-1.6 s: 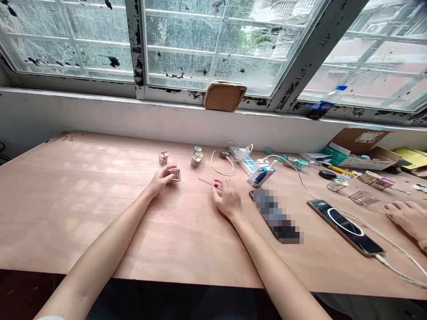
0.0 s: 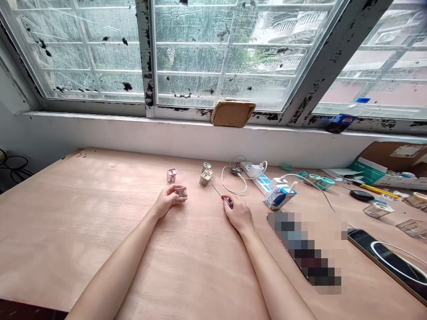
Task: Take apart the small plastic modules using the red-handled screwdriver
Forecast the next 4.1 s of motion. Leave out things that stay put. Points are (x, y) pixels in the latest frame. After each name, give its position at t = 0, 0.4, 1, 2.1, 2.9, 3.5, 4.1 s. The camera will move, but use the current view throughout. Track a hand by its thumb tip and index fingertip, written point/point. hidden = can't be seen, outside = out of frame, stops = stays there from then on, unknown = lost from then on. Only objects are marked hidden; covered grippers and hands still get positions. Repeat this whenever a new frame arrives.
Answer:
pink-topped plastic module: (181, 193) (185, 195) (184, 195) (188, 183) stops
pale yellow-green plastic module: (205, 179) (203, 178) (200, 178) (195, 173) stops
left hand: (180, 196)/(183, 189) (187, 197)/(185, 191) (186, 198)/(187, 193) (186, 189)/(190, 176) (207, 185)/(208, 175) (213, 176)/(206, 168) (214, 181)/(210, 173)

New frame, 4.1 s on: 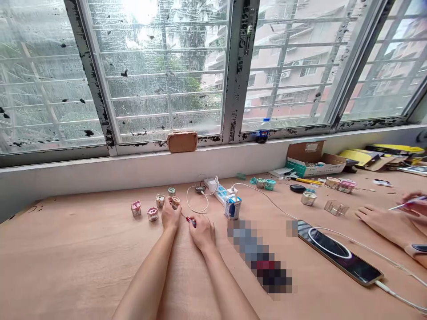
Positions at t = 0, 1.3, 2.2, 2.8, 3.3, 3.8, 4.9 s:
beige plastic module core: (175, 203) (150, 231) (151, 242) (155, 244) (167, 238) (169, 236) (167, 242)
clear plastic module cover: (174, 204) (149, 235) (149, 245) (151, 245) (144, 238) (147, 243) (135, 233)
left hand: (178, 205)/(173, 199) (159, 236)/(158, 225) (152, 249)/(156, 230) (154, 253)/(156, 228) (146, 246)/(149, 225) (150, 250)/(152, 233) (140, 232)/(139, 221)
right hand: (192, 221)/(190, 219) (192, 223)/(191, 218) (175, 228)/(175, 224) (156, 249)/(156, 236) (165, 245)/(169, 234) (166, 242)/(172, 233) (168, 236)/(170, 232)

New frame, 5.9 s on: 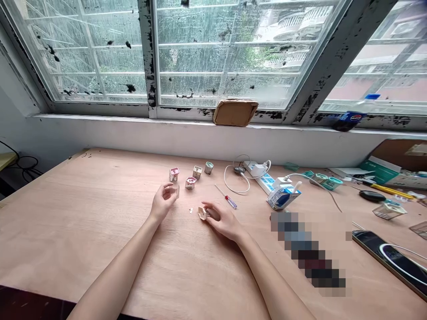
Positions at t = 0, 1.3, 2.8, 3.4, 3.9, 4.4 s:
beige plastic module core: (202, 213) (196, 210) (189, 198) (189, 198) (191, 199) (197, 209)
left hand: (178, 193)/(173, 186) (190, 216)/(202, 205) (188, 204)/(190, 193) (187, 204)/(190, 192) (188, 205)/(193, 193) (197, 213)/(200, 202)
right hand: (207, 216)/(201, 203) (198, 214)/(197, 200) (192, 211)/(192, 210) (196, 211)/(193, 212) (202, 211)/(198, 209) (204, 209)/(197, 203)

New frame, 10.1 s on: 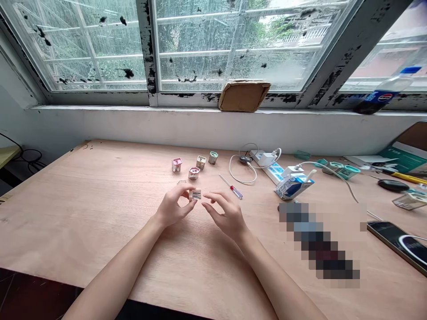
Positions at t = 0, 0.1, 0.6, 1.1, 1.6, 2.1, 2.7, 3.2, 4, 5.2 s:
red-handled screwdriver: (232, 188) (232, 188) (232, 188) (232, 188) (232, 188) (231, 187) (221, 204) (217, 206) stops
right hand: (204, 202)/(201, 196) (203, 201)/(203, 198) (204, 201)/(204, 198) (205, 202)/(204, 202) (207, 199)/(205, 196) (231, 188)/(235, 185) (225, 203)/(222, 205) (220, 205)/(218, 207) stops

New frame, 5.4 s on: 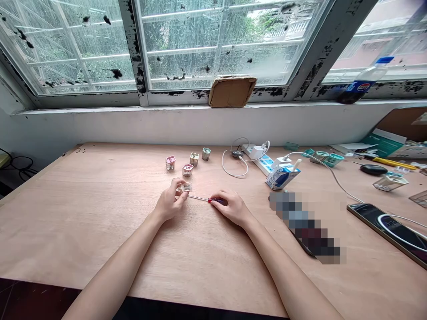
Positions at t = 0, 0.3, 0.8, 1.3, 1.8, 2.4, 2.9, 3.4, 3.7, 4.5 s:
red-handled screwdriver: (209, 201) (209, 200) (214, 197) (226, 190) (227, 197) (221, 201) (220, 202) (215, 205) (218, 206) (219, 203)
beige plastic module core: (185, 188) (185, 187) (185, 187) (191, 194) (197, 202) (198, 203) (198, 203) (196, 205) stops
left hand: (187, 193)/(185, 184) (187, 193)/(185, 184) (186, 193)/(185, 184) (190, 200)/(191, 192) (195, 208)/(197, 199) (197, 210)/(198, 201) stops
right hand: (212, 200)/(210, 202) (212, 200)/(210, 202) (217, 199)/(215, 198) (230, 191)/(229, 188) (233, 196)/(232, 195) (225, 200)/(224, 201) (223, 201)/(223, 201) (219, 206)/(217, 207) (219, 201)/(224, 209) (219, 200)/(225, 206)

